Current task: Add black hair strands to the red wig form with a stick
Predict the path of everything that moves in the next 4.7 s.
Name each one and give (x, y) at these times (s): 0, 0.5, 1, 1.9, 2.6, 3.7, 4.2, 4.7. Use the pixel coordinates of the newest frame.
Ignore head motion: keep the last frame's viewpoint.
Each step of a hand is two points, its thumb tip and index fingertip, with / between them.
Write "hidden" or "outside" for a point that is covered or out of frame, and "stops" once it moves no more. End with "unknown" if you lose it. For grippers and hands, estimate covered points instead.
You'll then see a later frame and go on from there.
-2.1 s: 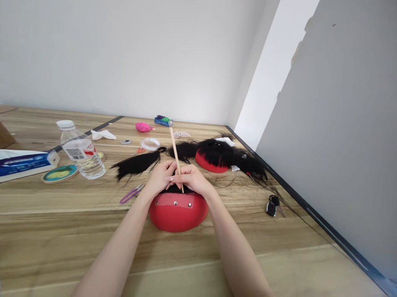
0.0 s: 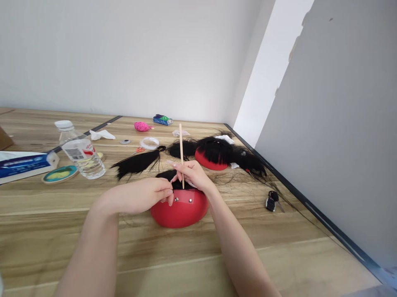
left hand: (168, 195)/(167, 207) (174, 200)/(172, 213) (176, 195)/(176, 207) (179, 197)/(178, 210) (176, 192)/(175, 205) (174, 187)/(172, 200) (176, 185)/(175, 197) (176, 185)/(176, 198)

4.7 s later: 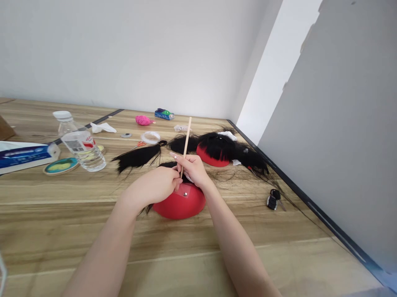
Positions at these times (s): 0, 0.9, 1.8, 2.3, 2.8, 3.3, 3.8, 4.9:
thin lock of black hair strands: (148, 209) (147, 210) (150, 208) (150, 208) (151, 208) (152, 208) (151, 210) (158, 212)
left hand: (176, 180)/(175, 194) (176, 185)/(174, 197) (177, 183)/(175, 195) (181, 184)/(177, 195) (186, 184)/(179, 194) (180, 183)/(175, 197) stops

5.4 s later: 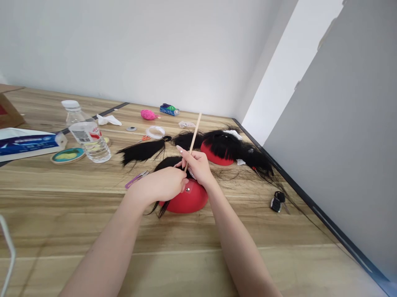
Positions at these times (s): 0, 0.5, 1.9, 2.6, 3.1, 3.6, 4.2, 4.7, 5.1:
thin lock of black hair strands: (163, 206) (162, 207) (172, 208) (171, 208) (171, 206) (164, 193) (154, 150) (133, 161) (122, 161)
left hand: (182, 182)/(179, 195) (183, 182)/(180, 195) (191, 183)/(182, 189) (191, 183)/(183, 189) (186, 180)/(181, 193) (182, 175)/(170, 186) (154, 132)/(153, 145) (146, 135)/(145, 146) (130, 130)/(117, 139)

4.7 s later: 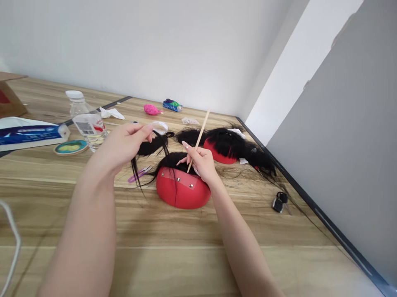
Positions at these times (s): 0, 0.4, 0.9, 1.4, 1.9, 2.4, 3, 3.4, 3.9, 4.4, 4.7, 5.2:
thin wooden stick with hook tip: (198, 141) (199, 141) (198, 142) (200, 141) (201, 142) (202, 143) (205, 143) (207, 144) (207, 142) stops
thin lock of black hair strands: (138, 155) (128, 155) (146, 188) (145, 194) (141, 196) (142, 195) (146, 194) (151, 198) (151, 201) (151, 201) (151, 202) (161, 207)
left hand: (152, 129)/(150, 140) (136, 122)/(123, 132) (178, 166)/(165, 177) (179, 172)/(174, 185) (178, 175)/(174, 188) (179, 175)/(174, 187) (181, 171)/(179, 181) (182, 173)/(180, 183) (183, 171)/(181, 181) (183, 174)/(180, 186) (181, 178)/(179, 190) (178, 183)/(177, 192)
right hand: (186, 146)/(189, 162) (187, 146)/(189, 163) (186, 147)/(189, 163) (188, 145)/(191, 162) (190, 144)/(193, 163) (190, 145)/(193, 165) (194, 144)/(192, 164) (196, 142)/(192, 163) (196, 141)/(191, 162) (195, 141)/(191, 161) stops

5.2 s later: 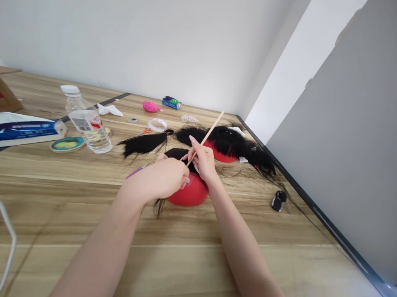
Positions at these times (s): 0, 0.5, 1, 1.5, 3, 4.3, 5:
thin wooden stick with hook tip: (205, 139) (205, 139) (204, 140) (203, 140) (203, 140) (194, 135) (191, 135)
thin lock of black hair strands: (159, 205) (161, 212) (164, 218) (164, 219) (167, 223) (159, 211) (164, 213)
left hand: (177, 181)/(175, 190) (183, 188)/(175, 196) (187, 196)/(184, 209) (189, 197)/(185, 212) (193, 204)/(189, 218) (187, 193)/(183, 205) (193, 193)/(187, 203)
right hand: (192, 138)/(190, 160) (191, 138)/(191, 160) (190, 139)/(190, 160) (189, 141)/(189, 159) (189, 140)/(189, 160) (184, 146)/(184, 161) (181, 144)/(185, 160)

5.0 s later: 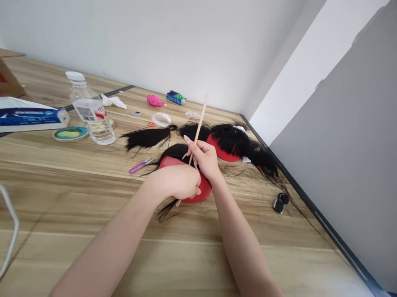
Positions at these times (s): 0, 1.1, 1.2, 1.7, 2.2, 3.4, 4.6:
thin lock of black hair strands: (167, 209) (170, 211) (170, 211) (154, 211) (157, 207) (158, 205) (163, 205)
right hand: (188, 140)/(190, 156) (187, 140)/(189, 156) (187, 140)/(190, 156) (188, 140)/(191, 156) (187, 143)/(188, 155) (186, 144)/(189, 155) (182, 148)/(183, 156)

